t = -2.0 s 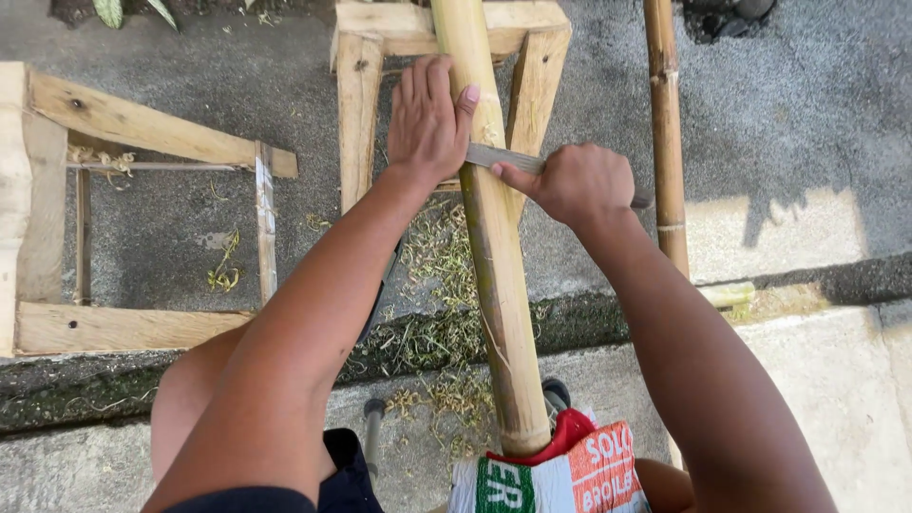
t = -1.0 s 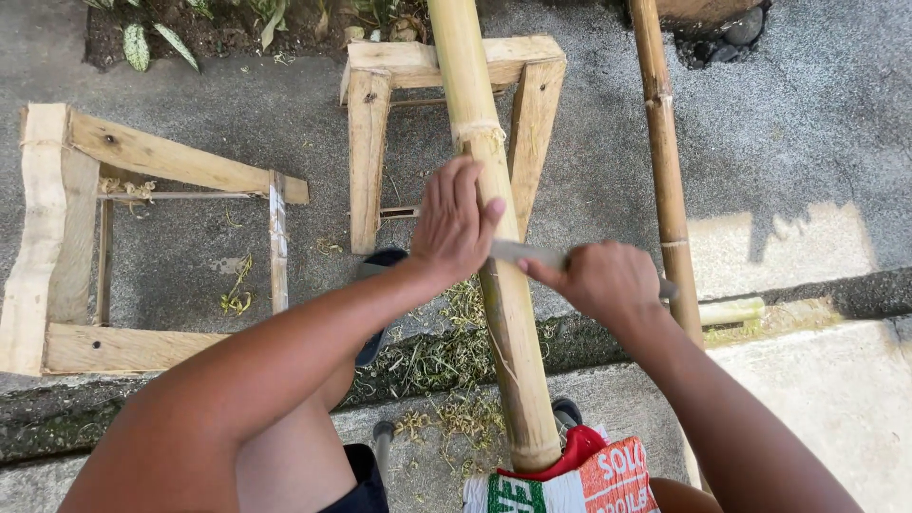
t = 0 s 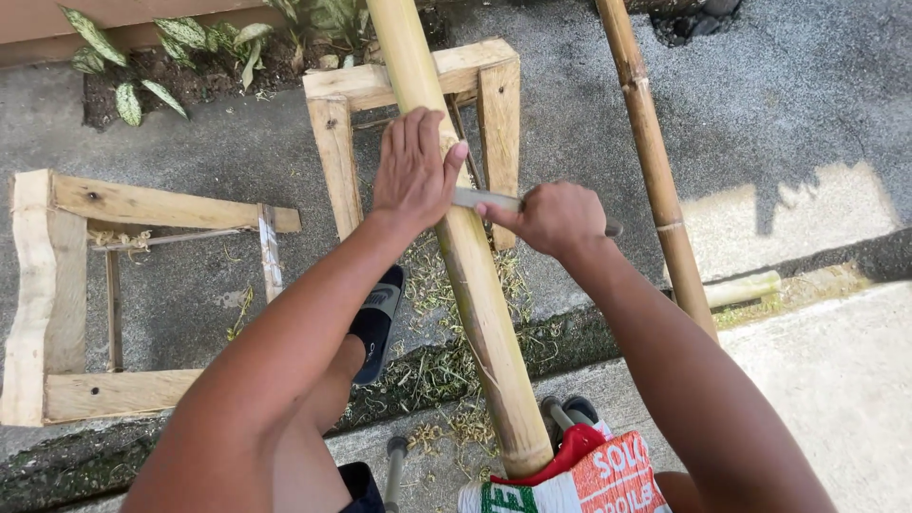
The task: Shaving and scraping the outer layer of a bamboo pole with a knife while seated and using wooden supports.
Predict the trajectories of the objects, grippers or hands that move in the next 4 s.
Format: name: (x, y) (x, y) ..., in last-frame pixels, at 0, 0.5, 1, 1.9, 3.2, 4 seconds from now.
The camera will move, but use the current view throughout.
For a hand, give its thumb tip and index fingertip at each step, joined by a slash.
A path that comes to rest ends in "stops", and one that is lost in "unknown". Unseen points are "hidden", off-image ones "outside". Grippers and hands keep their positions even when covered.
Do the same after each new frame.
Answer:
knife with dark handle: (513, 207) (513, 187) (526, 211) (511, 196) (528, 247) (489, 185)
thick pale green-yellow bamboo pole: (456, 221) (459, 210) (464, 214) (464, 218) (450, 217) (490, 145)
left hand: (462, 142)/(438, 117) (466, 113)/(439, 90) (484, 143)/(457, 115) (449, 135)/(429, 112) (519, 442)/(495, 362) (602, 397)/(598, 380)
right hand: (481, 218)/(536, 239) (478, 193)/(532, 220) (494, 218)/(544, 246) (477, 200)/(545, 227) (538, 263)/(556, 311) (480, 214)/(538, 207)

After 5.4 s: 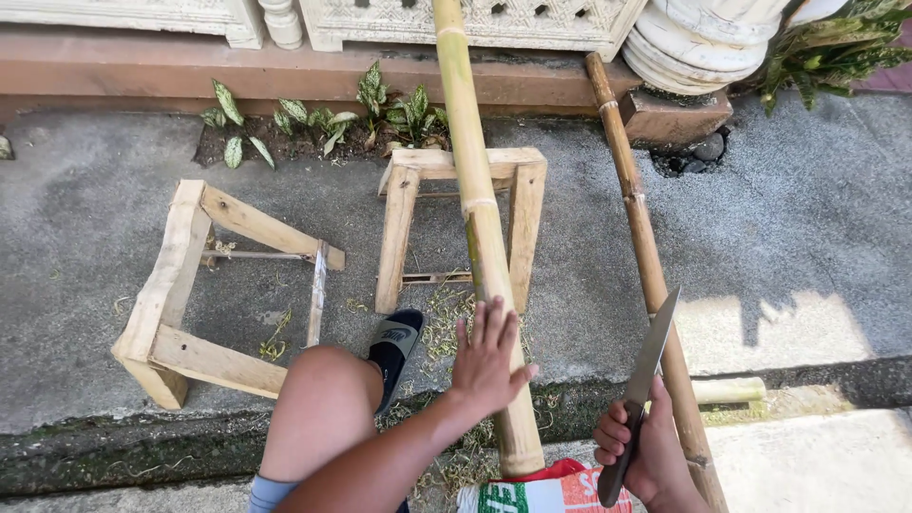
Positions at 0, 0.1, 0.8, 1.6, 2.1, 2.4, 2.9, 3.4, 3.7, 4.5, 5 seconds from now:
knife with dark handle: (643, 378) (660, 383) (688, 381) (680, 374) (549, 394) (540, 430) (554, 465) (551, 472) (557, 470) (552, 467) (551, 462)
thick pale green-yellow bamboo pole: (484, 235) (490, 235) (479, 219) (490, 234) (487, 241) (486, 239) (476, 240) (486, 241) (488, 242) (471, 244) (472, 250)
left hand: (543, 371)/(516, 315) (542, 362)/(515, 305) (507, 262)/(484, 203) (526, 329)/(469, 281) (542, 502)/(497, 443) (520, 473)/(489, 447) (498, 415)/(480, 384) (493, 418)/(479, 388) (498, 419)/(480, 387) (490, 410)/(474, 379) (493, 408)/(477, 379)
right hand: (659, 378)/(627, 422) (679, 380)/(644, 424) (709, 375)/(667, 414) (700, 367)/(661, 407) (554, 409)/(584, 438) (538, 444)/(578, 453) (536, 488)/(585, 489) (579, 481)/(578, 477) (585, 483)/(582, 478) (529, 490)/(587, 497) (531, 476)/(591, 495)

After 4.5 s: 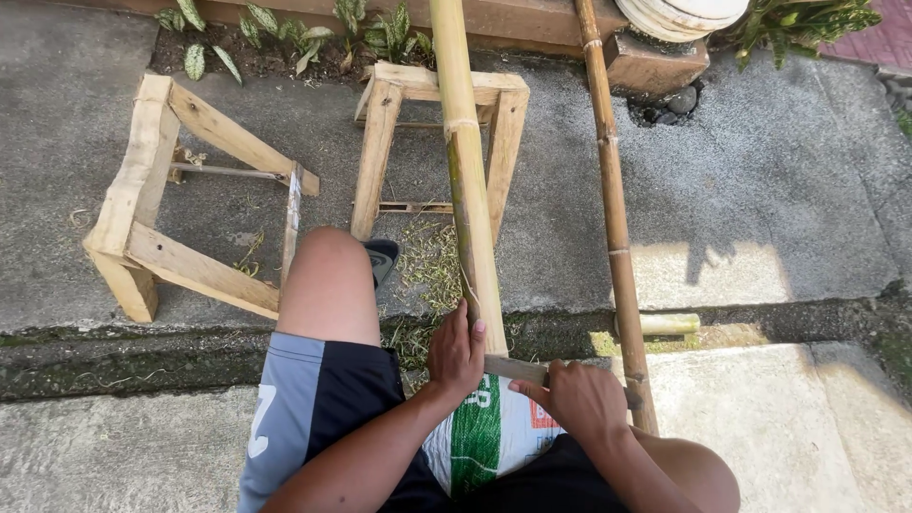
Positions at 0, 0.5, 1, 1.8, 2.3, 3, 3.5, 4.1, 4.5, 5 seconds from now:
knife with dark handle: (534, 373) (533, 370) (535, 367) (531, 364) (534, 356) (532, 357) (532, 358) (528, 329) (528, 338) (526, 331)
thick pale green-yellow bamboo pole: (466, 164) (467, 170) (469, 171) (472, 178) (472, 174) (468, 176) (470, 178) (472, 179) (475, 188) (474, 201)
left hand: (478, 324)/(462, 299) (480, 322)/(464, 300) (480, 323)/(465, 299) (479, 316)/(470, 302) (479, 312)/(472, 304) (477, 310)/(475, 309) (476, 310)/(475, 307) (473, 291)/(472, 302) (474, 294)/(465, 277) (471, 288)/(464, 270)
right hand: (513, 391)/(565, 399) (515, 381)/(568, 398) (517, 378)/(567, 389) (514, 375)/(572, 394) (515, 371)/(572, 390) (511, 367)/(565, 382) (512, 366)/(565, 376) (507, 342)/(557, 355) (507, 346)/(561, 367) (505, 339)/(558, 354)

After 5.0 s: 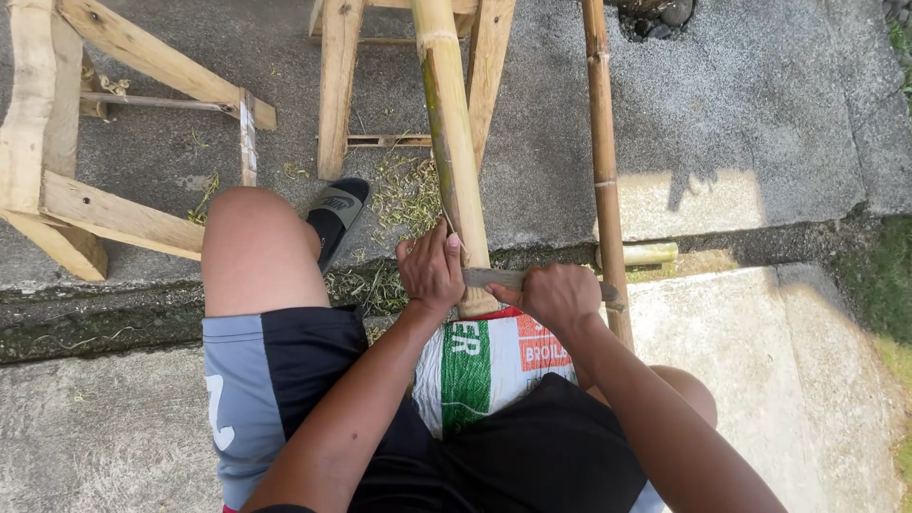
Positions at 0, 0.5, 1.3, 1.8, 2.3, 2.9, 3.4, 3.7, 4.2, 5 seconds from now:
knife with dark handle: (510, 281) (501, 241) (482, 126) (482, 93) (478, 57) (524, 288) (509, 238) (514, 263) (513, 226) (516, 283)
thick pale green-yellow bamboo pole: (453, 135) (457, 131) (457, 138) (462, 141) (464, 140) (453, 91) (459, 119) (459, 109) (462, 121) (456, 121)
left hand: (451, 236)/(442, 215) (445, 194)/(449, 192) (421, 80)/(429, 83) (417, 42)/(425, 42) outside (492, 345)/(480, 317) (466, 199)/(447, 180) (460, 223)/(451, 212) (465, 191)/(446, 166) (467, 242)/(445, 212)
right hand: (489, 291)/(543, 304) (482, 251)/(532, 264) (463, 139)/(523, 157) (459, 102)/(520, 119) (461, 69)/(515, 93) (512, 295)/(556, 310) (490, 249)/(540, 259) (496, 275)/(547, 286) (491, 243)/(543, 258) (498, 293)/(549, 304)

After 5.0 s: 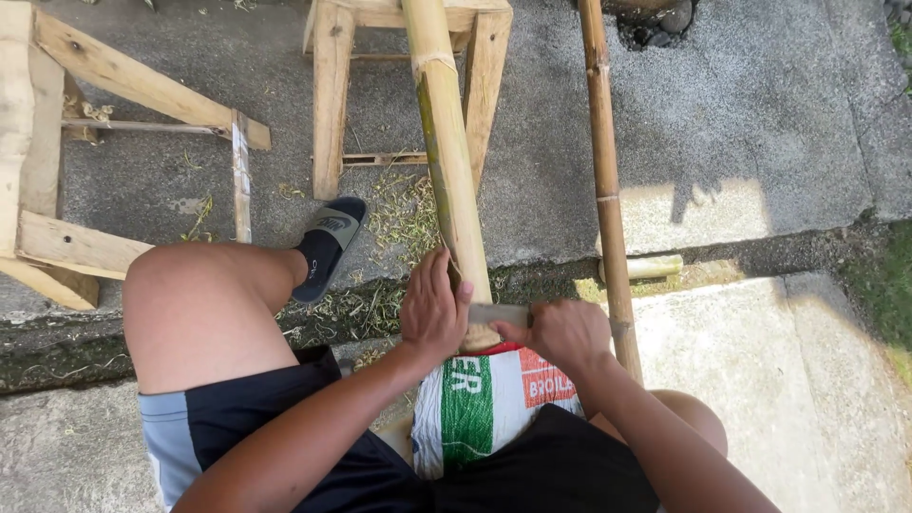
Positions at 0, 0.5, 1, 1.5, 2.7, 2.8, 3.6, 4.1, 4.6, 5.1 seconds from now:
knife with dark handle: (516, 316) (518, 308) (517, 309) (517, 306) (522, 311) (524, 315) (516, 268) (529, 335) (534, 329) (534, 338)
left hand: (464, 276)/(441, 245) (475, 273)/(449, 238) (475, 265)/(447, 234) (476, 268)/(447, 235) (483, 263)/(452, 227) (483, 270)/(452, 234) (479, 215)/(449, 176) (481, 294)/(452, 255) stops
right hand: (498, 327)/(550, 335) (502, 320)/(551, 324) (497, 327)/(542, 330) (497, 328)/(541, 333) (505, 322)/(543, 328) (505, 328)/(543, 335) (495, 282)/(529, 292) (509, 347)/(554, 351) (513, 349)/(562, 349) (514, 350)/(561, 356)

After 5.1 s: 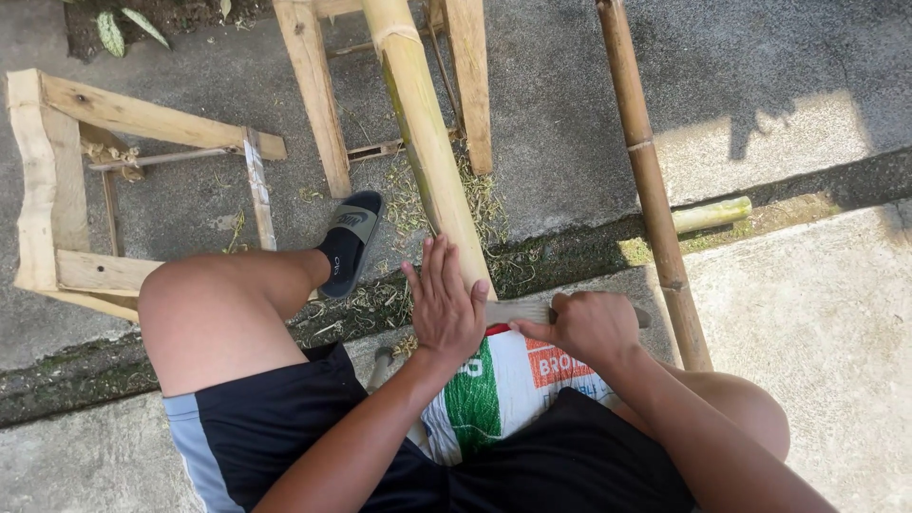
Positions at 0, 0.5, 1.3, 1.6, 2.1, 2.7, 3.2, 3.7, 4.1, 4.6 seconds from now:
knife with dark handle: (533, 311) (522, 282) (512, 264) (491, 202) (496, 205) (482, 180) (482, 160) (466, 117) (448, 54) (524, 282)
thick pale green-yellow bamboo pole: (428, 140) (428, 136) (419, 128) (413, 116) (425, 135) (415, 132) (417, 125) (418, 120) (429, 112) (419, 93)
left hand: (478, 276)/(446, 240) (456, 244)/(429, 208) (458, 231)/(433, 197) (434, 167)/(413, 138) (435, 159)/(416, 129) (417, 141)/(399, 110) (422, 119)/(401, 91) (410, 77)/(383, 47) outside (496, 379)/(464, 335)
right hand: (514, 324)/(568, 326) (498, 297)/(557, 304) (496, 282)/(557, 287) (470, 227)/(529, 230) (474, 222)/(533, 231) (467, 201)/(527, 213) (469, 180)/(527, 188) (448, 135)/(507, 148) (431, 74)/(493, 93) (529, 288)/(557, 330)

